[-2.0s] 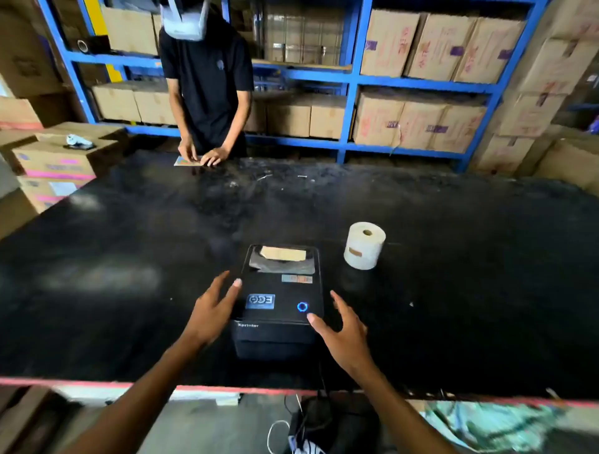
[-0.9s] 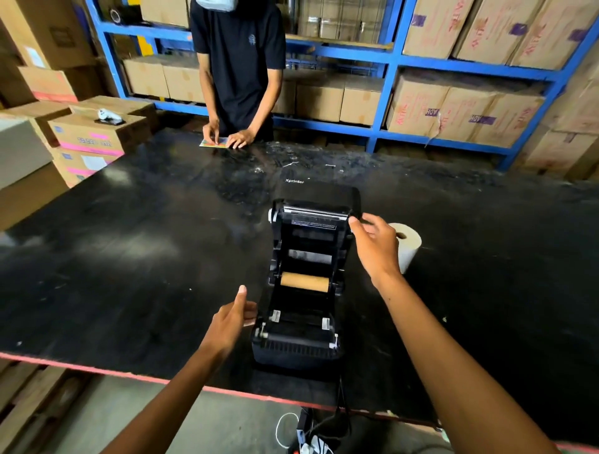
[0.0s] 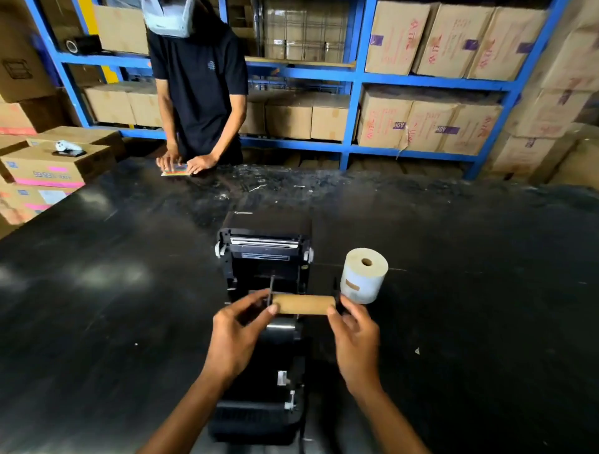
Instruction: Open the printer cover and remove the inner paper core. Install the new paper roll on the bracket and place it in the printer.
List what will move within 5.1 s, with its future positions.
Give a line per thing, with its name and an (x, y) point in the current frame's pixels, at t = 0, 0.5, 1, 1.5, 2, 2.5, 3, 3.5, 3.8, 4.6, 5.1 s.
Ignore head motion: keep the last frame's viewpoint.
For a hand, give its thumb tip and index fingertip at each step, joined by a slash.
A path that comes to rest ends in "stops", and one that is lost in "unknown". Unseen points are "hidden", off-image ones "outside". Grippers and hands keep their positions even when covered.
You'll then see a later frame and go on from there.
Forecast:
white label paper roll: (363, 275) (363, 275) (363, 275) (363, 275) (365, 273) (401, 292) (430, 311) (409, 328) (393, 334) (384, 321) (408, 307)
brown cardboard core: (303, 304) (432, 348) (401, 342) (390, 357) (391, 365) stops
black plastic roll spindle: (335, 304) (461, 352) (434, 347) (403, 377) (407, 380) (407, 380) (407, 380) (407, 380) (407, 380) (442, 309) (445, 300)
flat black spindle end plate: (271, 293) (371, 327) (374, 327) (374, 327) (374, 327) hidden hidden hidden hidden hidden hidden
small brown tape strip: (352, 286) (352, 286) (352, 286) (352, 286) (374, 285) (400, 284) (442, 312) (458, 378) stops
left hand: (277, 311)/(274, 292) (370, 338)/(363, 321) (381, 342)/(386, 335) (379, 360)/(376, 354) (350, 277)/(357, 287) (394, 281)/(396, 292) (434, 302)/(421, 312) (401, 313)/(406, 329) (384, 321)/(389, 331) (368, 315)/(369, 318) (395, 297)/(390, 300)
right hand: (329, 309)/(335, 293) (461, 353)/(462, 343) (455, 347)/(450, 339) (415, 357)/(414, 348) (362, 283)/(365, 261) (420, 289)/(415, 281) (448, 304)/(446, 305) (457, 372)/(464, 377) (454, 355)/(451, 358) (465, 307)/(469, 304) (446, 303)/(438, 282)

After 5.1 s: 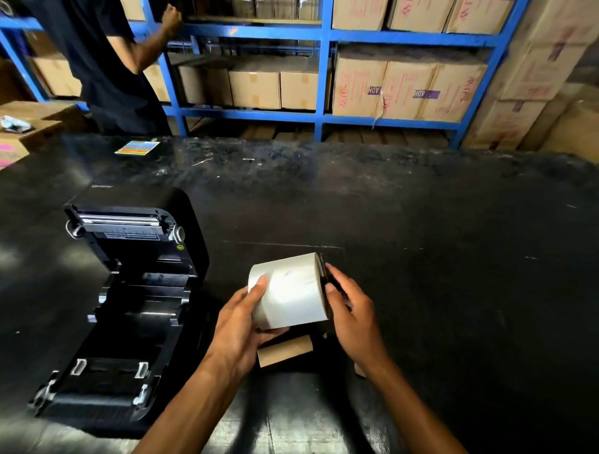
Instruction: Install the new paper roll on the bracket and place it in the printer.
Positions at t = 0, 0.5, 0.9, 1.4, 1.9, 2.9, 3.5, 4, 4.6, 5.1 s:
white label paper roll: (288, 291) (312, 260) (320, 284) (306, 285) (292, 290) (107, 305) (125, 314) (123, 315) stops
black plastic roll spindle: (324, 284) (282, 253) (289, 280) (272, 287) (256, 291) hidden hidden (151, 316) stops
flat black spindle end plate: hidden hidden (269, 314) (271, 278) (256, 290) (64, 303) (89, 308) stops
left hand: (266, 280)/(272, 284) (267, 250)/(273, 253) (269, 324)/(264, 314) (275, 295)/(269, 290) (248, 271)/(262, 284) (82, 305)/(90, 308) (91, 322)/(97, 321) (85, 336)/(86, 339) (84, 342)/(78, 336) (86, 350)/(82, 339)
right hand: (326, 286)/(325, 263) (336, 236)/(323, 242) (342, 260)/(328, 268) (327, 261)/(314, 268) (314, 268)/(307, 261) (122, 301)/(150, 268) (137, 325)/(164, 306) (138, 346)/(130, 363) (138, 342)/(142, 349) (133, 355)/(130, 362)

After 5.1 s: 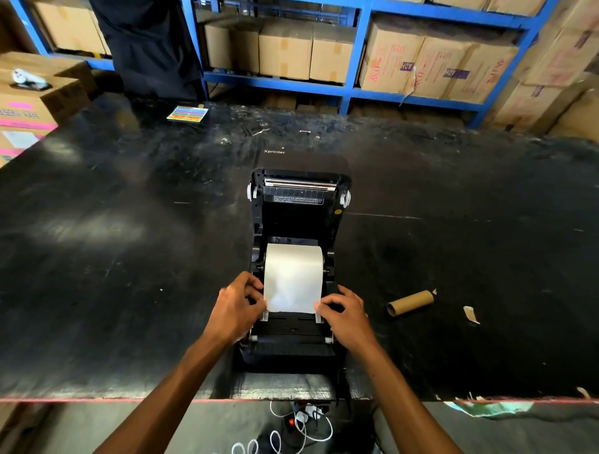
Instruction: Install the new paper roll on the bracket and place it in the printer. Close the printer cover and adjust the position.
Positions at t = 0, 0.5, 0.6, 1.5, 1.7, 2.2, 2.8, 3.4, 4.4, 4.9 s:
black label printer's hinged cover: (299, 192) (299, 192) (299, 192) (299, 192) (299, 192) (299, 192) (299, 192) (299, 192) (295, 210) (295, 281)
left hand: (263, 301)/(259, 291) (269, 299)/(258, 283) (268, 297)/(258, 284) (262, 302)/(260, 296) (258, 298)/(256, 296) (260, 299)/(256, 295) (264, 302)/(259, 298) (271, 383)/(269, 378) (220, 322)/(239, 329) (245, 311)/(208, 304)
right hand: (312, 304)/(313, 309) (311, 302)/(313, 307) (312, 303)/(314, 308) (310, 300)/(310, 309) (311, 303)/(312, 312) (312, 296)/(313, 308) (305, 341)/(304, 336) (313, 388)/(307, 382) (328, 213)/(331, 212) (323, 344)/(349, 290)

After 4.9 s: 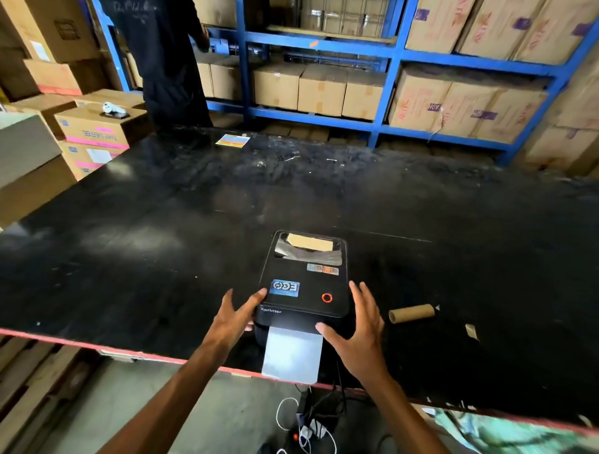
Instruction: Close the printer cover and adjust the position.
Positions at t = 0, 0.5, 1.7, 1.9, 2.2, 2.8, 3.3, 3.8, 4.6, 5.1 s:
left hand: (262, 286)/(233, 287) (264, 296)/(253, 304) (261, 299)/(262, 313) stops
right hand: (321, 323)/(349, 284) (338, 319)/(333, 329) (340, 318)/(336, 321) stops

